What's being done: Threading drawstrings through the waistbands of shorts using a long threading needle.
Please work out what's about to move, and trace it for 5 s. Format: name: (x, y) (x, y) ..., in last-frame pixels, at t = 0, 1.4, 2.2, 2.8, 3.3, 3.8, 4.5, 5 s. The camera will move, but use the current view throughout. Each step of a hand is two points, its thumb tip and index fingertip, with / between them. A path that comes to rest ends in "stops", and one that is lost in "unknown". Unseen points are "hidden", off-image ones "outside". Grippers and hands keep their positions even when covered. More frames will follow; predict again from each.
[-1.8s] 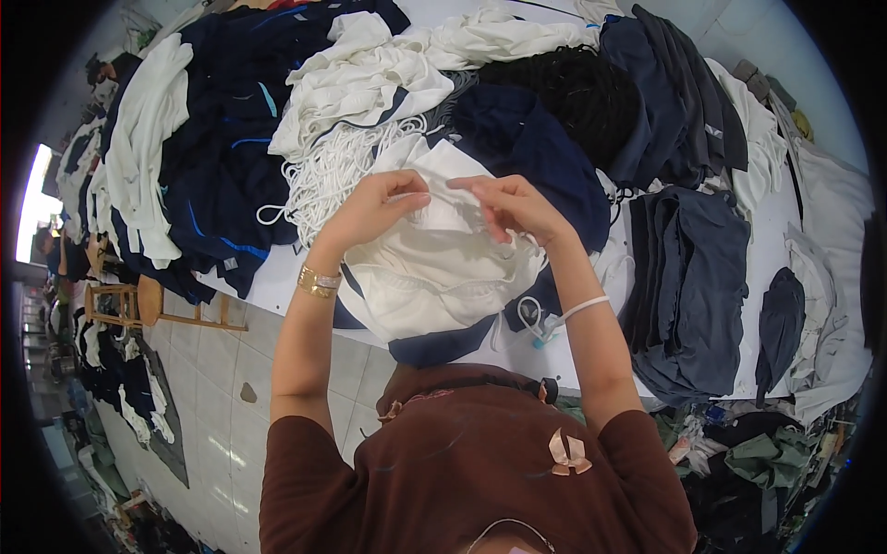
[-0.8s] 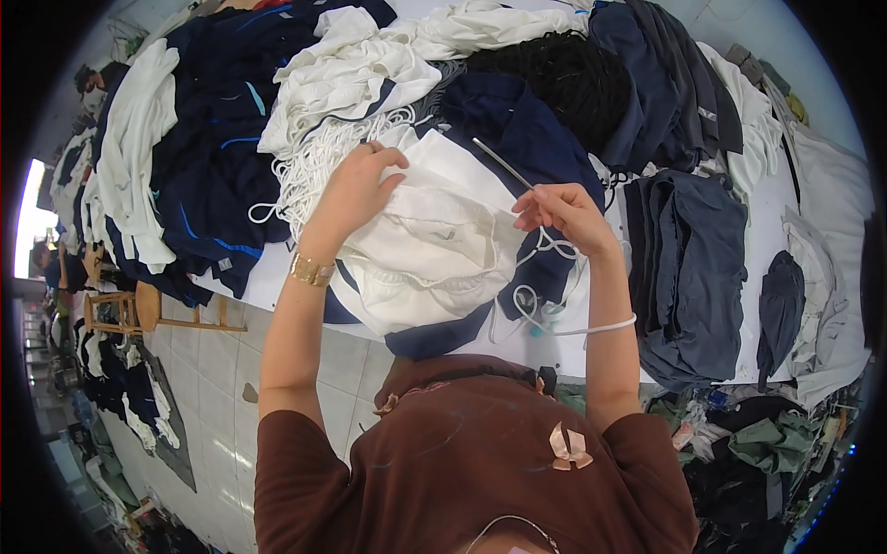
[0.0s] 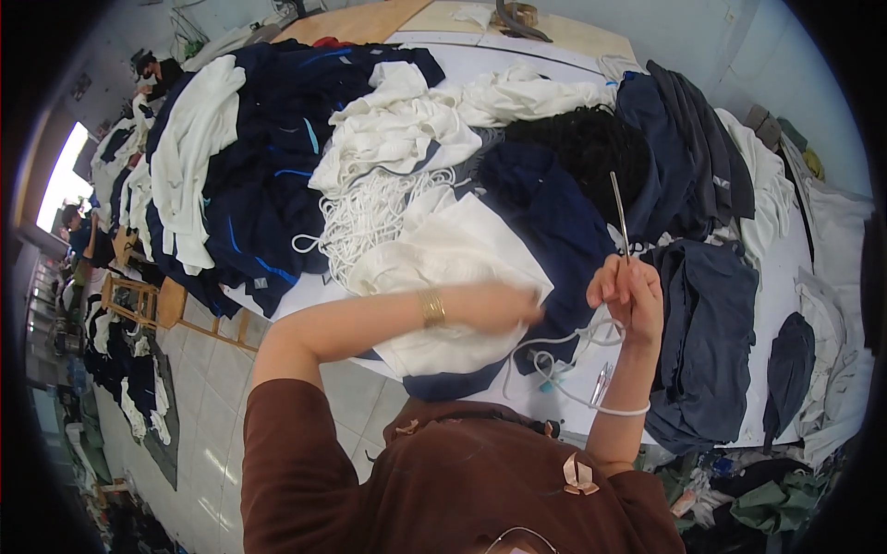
white shorts: (446, 270) (444, 259) (469, 283) (459, 272) (461, 274) (457, 300) (456, 291) (469, 283)
long metal threading needle: (619, 215) (552, 193) (503, 180) (519, 233) (524, 234) (525, 293) hidden hidden
white drawstring: (557, 381) (576, 346) (568, 350) (574, 339) (572, 339) (564, 350) (587, 381) (601, 385)
left hand: (515, 324)/(528, 318) (336, 207)/(343, 213) (506, 236)/(504, 188) (437, 232)/(423, 221) (448, 242)/(432, 231) (497, 305)/(487, 288) (504, 329)/(488, 309) (483, 312)/(482, 277)
right hand: (635, 263)/(625, 302) (588, 215)/(587, 240) (541, 203)/(552, 234) (552, 240)/(580, 260) (558, 237)/(581, 263) (555, 290)/(572, 299) (563, 320)/(589, 322) (543, 320)/(540, 297)

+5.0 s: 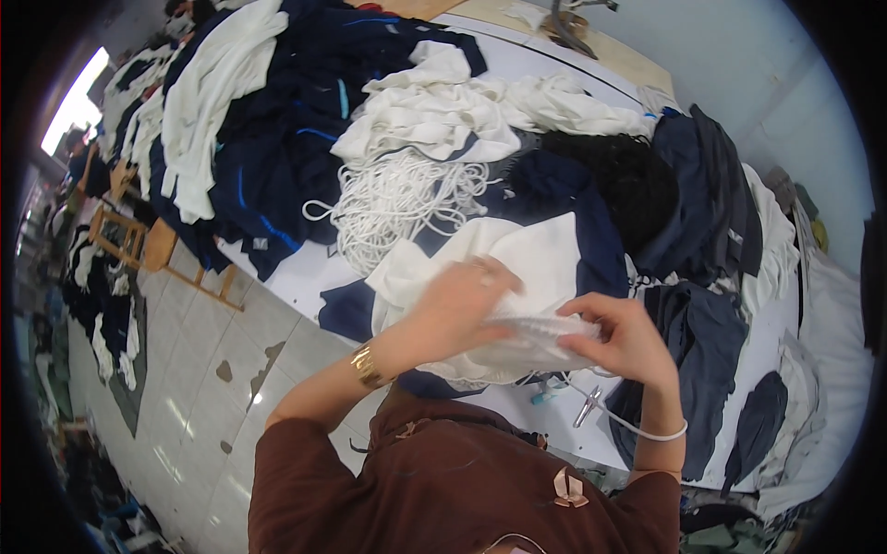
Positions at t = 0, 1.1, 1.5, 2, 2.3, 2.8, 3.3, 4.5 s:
white shorts: (499, 291) (523, 306) (538, 304) (540, 308) (510, 295) (499, 301) (494, 289) (508, 293)
white drawstring: (610, 413) (631, 447) (612, 448) (631, 456) (628, 451) (611, 433) (589, 424) (612, 453)
left hand: (507, 322)/(514, 287) (469, 348)/(452, 332) (474, 360)/(469, 349) (480, 379)/(456, 371) (499, 382)/(498, 369) (433, 284)/(418, 283) (397, 220)/(368, 226) (435, 208)/(440, 175)
right hand: (566, 342)/(566, 318) (556, 362)/(556, 345) (509, 375)/(516, 343) (525, 384)/(558, 367) (496, 387)/(525, 347) (598, 284)/(596, 299) (606, 285)/(608, 286) (664, 306)/(677, 316)

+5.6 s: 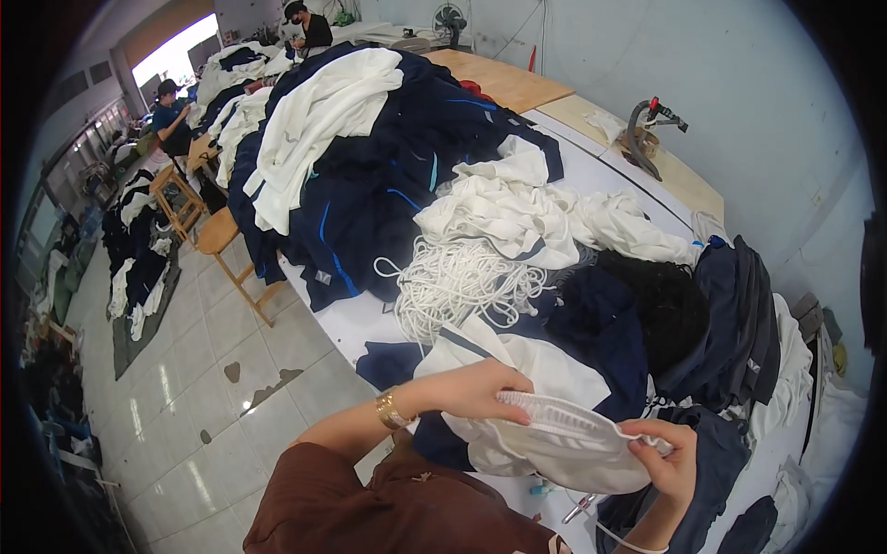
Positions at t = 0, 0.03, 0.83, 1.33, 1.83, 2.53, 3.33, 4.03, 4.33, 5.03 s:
white shorts: (534, 415) (533, 416) (535, 417) (537, 384) (575, 437) (558, 434) (554, 436) (549, 434) (551, 442) (546, 421)
white drawstring: (610, 533) (609, 533) (601, 541) (597, 522) outside (612, 535) (610, 531) (603, 536) (608, 537) (621, 528)
left hand: (529, 429)/(530, 413) (524, 428)/(528, 413) (539, 418)/(528, 396) (457, 311)/(442, 302) (533, 394)/(543, 364) (538, 428)/(540, 412) (533, 428)/(534, 412) (538, 412)/(528, 401) (544, 432)/(541, 417) (530, 376)/(521, 363)
right hand: (626, 449)/(620, 430) (634, 449)/(627, 431) (607, 411)/(603, 401) (680, 411)/(674, 424) (668, 457)/(679, 459) (644, 424)/(656, 421) (644, 426)/(649, 422) (617, 445)/(626, 447) (597, 454)/(612, 447) (632, 411)/(650, 369)

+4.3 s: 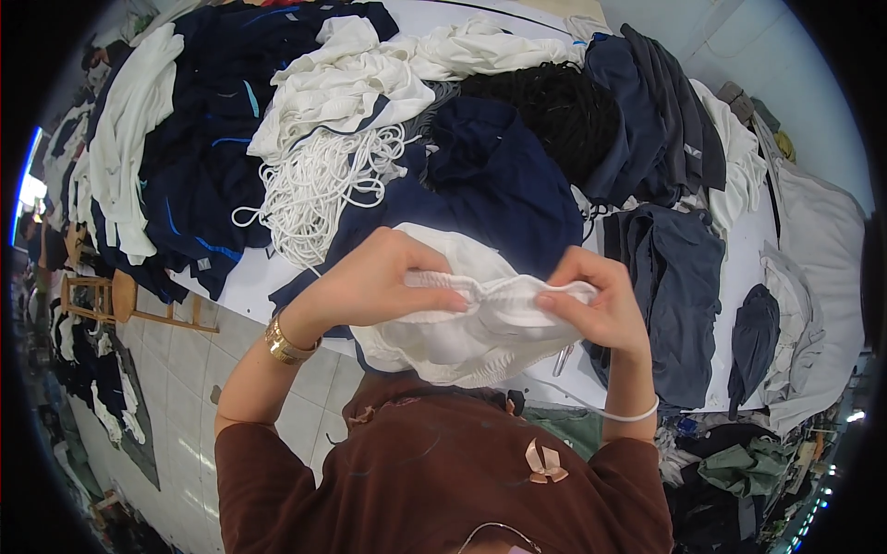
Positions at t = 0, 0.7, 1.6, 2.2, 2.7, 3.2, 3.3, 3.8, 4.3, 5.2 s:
white shorts: (468, 316) (457, 290) (516, 313) (474, 306) (454, 326) (413, 260) (394, 261) (502, 309) (466, 315) (459, 312)
white drawstring: (593, 409) (609, 384) (636, 389) (608, 397) (600, 392) (514, 355) (542, 345) (583, 381) (550, 396) (535, 368)
left hand: (453, 308)/(444, 290) (411, 248)/(393, 239) (424, 342)/(425, 312) (446, 304)/(440, 283) (473, 311)/(462, 300) (299, 187)/(280, 188) (307, 172)/(287, 174) (441, 286)/(442, 267) (429, 238)/(439, 207) (457, 257)/(439, 248)
right hand: (532, 309)/(550, 293) (563, 236)/(560, 180) (656, 241)/(676, 245) (583, 244)/(603, 249) (466, 348)/(452, 227) (549, 275)/(544, 230) (517, 312)/(506, 267) (600, 219)/(621, 215) (560, 280)/(566, 253) (526, 265)/(526, 184)

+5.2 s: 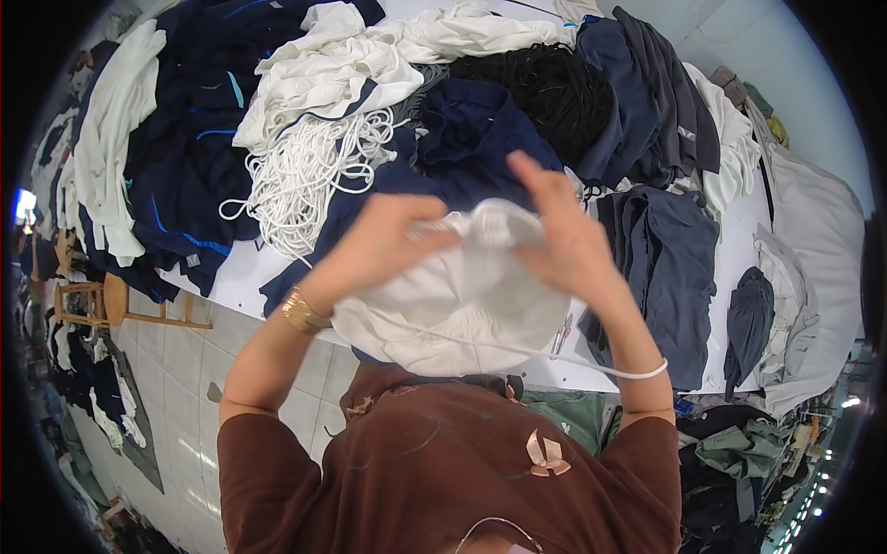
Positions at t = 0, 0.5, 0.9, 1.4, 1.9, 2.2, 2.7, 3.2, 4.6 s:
white shorts: (455, 298) (397, 250) (505, 290) (469, 286) (469, 300) (458, 310) (463, 311) (460, 316) (438, 249)
white drawstring: (534, 353) (474, 331) (568, 349) (534, 330) (519, 339) (541, 348) (526, 364) (522, 369) (447, 322)
left hand: (451, 241)/(432, 232) (351, 134)/(335, 124) (424, 242)/(424, 212) (426, 270)/(446, 215) (470, 297)/(462, 280) (479, 313)/(456, 303) (459, 322)/(442, 319) (472, 302)/(457, 309) (339, 137)/(371, 141)
right hand: (522, 248)/(520, 165) (499, 326)/(503, 245) (599, 229)/(614, 225) (560, 238)/(574, 233) (528, 287)/(523, 238) (537, 303)/(511, 286) (522, 322)/(537, 308) (508, 323)/(499, 303) (448, 217)/(460, 154)

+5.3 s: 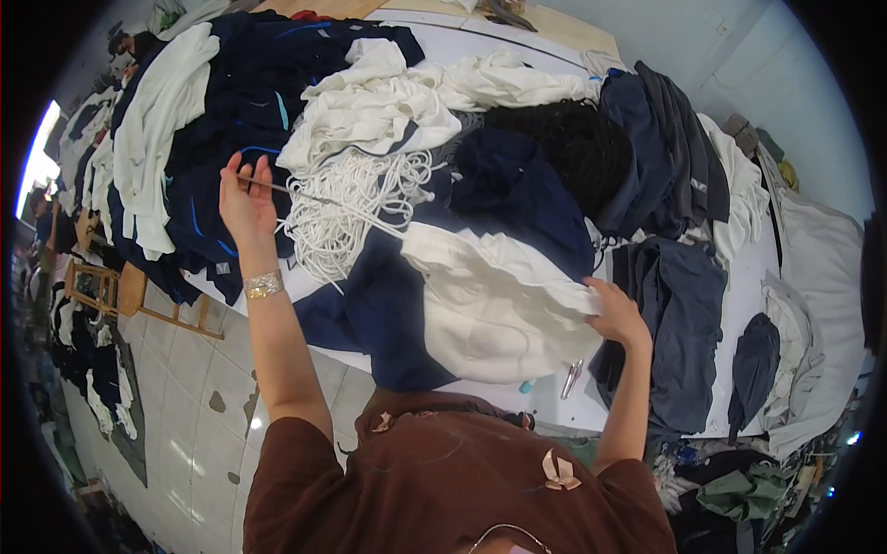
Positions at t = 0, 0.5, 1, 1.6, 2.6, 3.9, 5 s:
white shorts: (499, 305) (497, 309) (505, 322) (505, 322) (505, 313) (472, 230) (471, 285)
long metal threading needle: (268, 184) (220, 204) (412, 152) (604, 166) (555, 249) (656, 228) hidden
white drawstring: (358, 215) (355, 225) (444, 269) (503, 251) (441, 240) hidden hidden
left hand: (221, 170)/(235, 155) (149, 185)/(161, 174) (379, 70)/(428, 84) (526, 246)/(518, 204) (375, 182)/(379, 177) (279, 111)/(271, 89) (464, 245)/(463, 242)
right hand: (591, 315)/(590, 283) (535, 266)/(535, 252) (437, 226)/(431, 188) (586, 178)/(585, 157) (554, 274)/(565, 254) (660, 250)/(669, 229) (519, 259)/(530, 243)

